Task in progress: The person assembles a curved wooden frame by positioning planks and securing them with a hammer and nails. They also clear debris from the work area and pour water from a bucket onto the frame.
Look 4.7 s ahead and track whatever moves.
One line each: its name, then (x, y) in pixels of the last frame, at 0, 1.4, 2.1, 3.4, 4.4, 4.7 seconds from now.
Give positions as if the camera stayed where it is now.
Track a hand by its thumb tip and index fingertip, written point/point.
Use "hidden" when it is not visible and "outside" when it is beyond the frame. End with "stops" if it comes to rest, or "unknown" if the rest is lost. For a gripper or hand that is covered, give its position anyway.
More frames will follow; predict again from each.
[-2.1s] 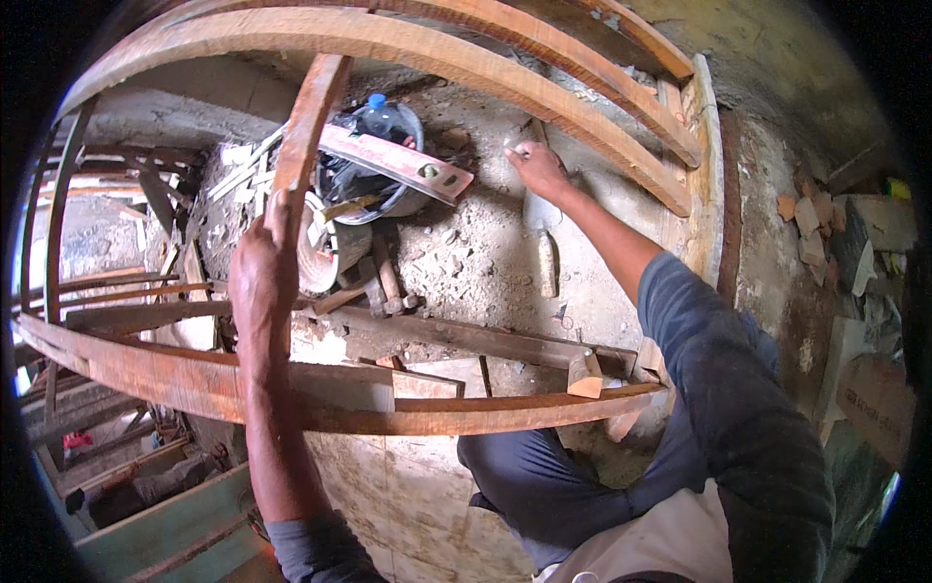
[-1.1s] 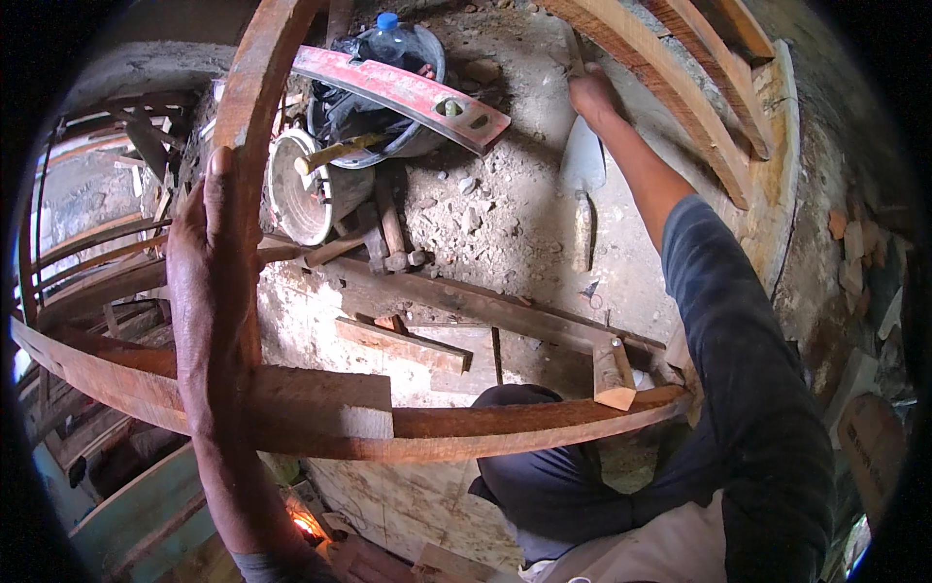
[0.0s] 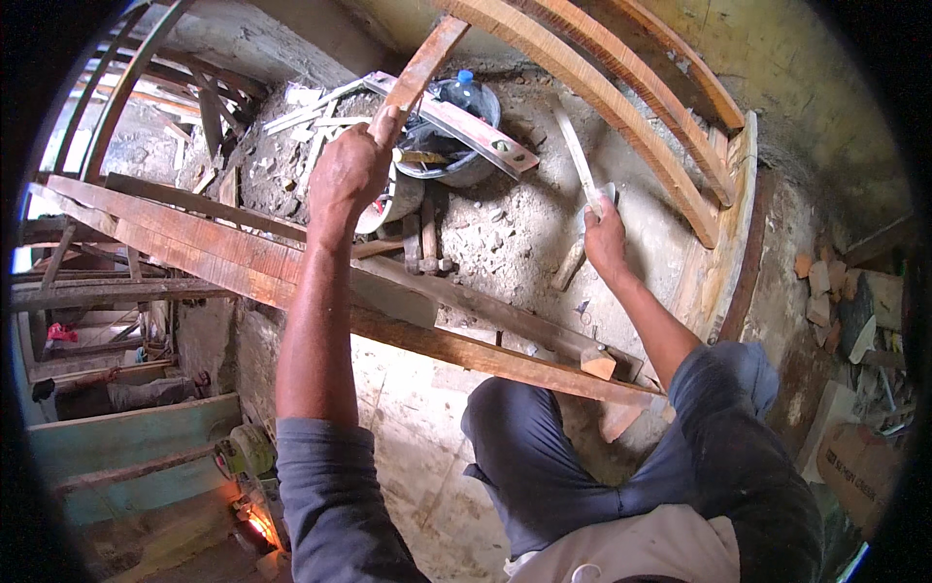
short thin wooden stick: (578, 156) (474, 101) stops
left hand: (393, 113)/(372, 146) (395, 108)/(366, 146) (385, 115)/(360, 147) outside (669, 559)/(660, 532) outside
right hand: (588, 209)/(597, 195) (561, 281)/(563, 257) (591, 288)/(589, 278) outside outside outside

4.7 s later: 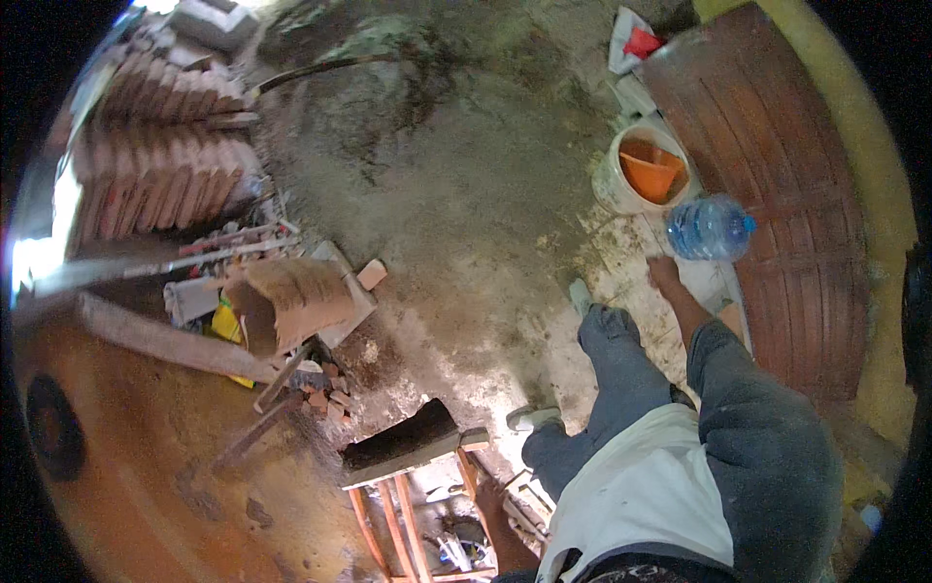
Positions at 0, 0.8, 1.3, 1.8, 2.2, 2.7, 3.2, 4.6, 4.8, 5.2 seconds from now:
orange plastic bucket: (650, 172) (648, 173) (657, 169) (625, 164) (512, 327) (495, 507) (464, 555) (429, 570) (426, 567) (420, 564)
left hand: (484, 480)/(488, 476) (519, 385)/(517, 390) (523, 351)/(520, 360) (547, 301)/(538, 305) (499, 388)/(504, 385) (532, 517)/(529, 511) (502, 552)/(500, 547) (451, 564)/(453, 560) (451, 563)/(452, 559) (442, 560)/(443, 555)
right hand: (640, 259)/(642, 261) (655, 172)/(655, 181) (667, 199)/(675, 195) (673, 180)/(666, 182) (556, 268)/(549, 267) (463, 498)/(461, 484) (458, 510)/(469, 509) (401, 571)/(408, 572) (428, 537)/(436, 537) (371, 569)/(379, 568)

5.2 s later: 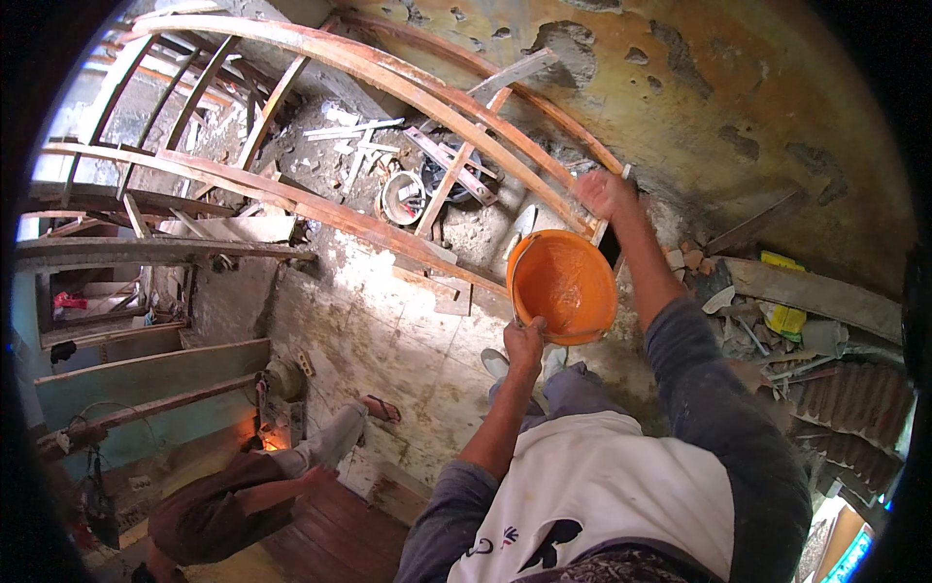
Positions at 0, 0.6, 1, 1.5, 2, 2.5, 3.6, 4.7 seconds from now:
orange plastic bucket: (562, 287) (567, 301) (565, 298) (562, 293) (527, 257) (503, 252) (481, 255) (487, 269)
left hand: (542, 318)/(540, 312) (540, 333)/(537, 326) (540, 328)/(536, 322) (533, 325)/(531, 319) (498, 284)/(500, 284) (470, 276)/(472, 268) (450, 275)/(453, 272) (453, 290)/(456, 287)
right hand: (592, 170)/(582, 174) (560, 285)/(554, 295) (605, 156)/(593, 159) (555, 269)/(548, 278) (565, 111)/(557, 115) (521, 228)/(512, 233) (498, 191)/(487, 197) (516, 199)/(507, 201)

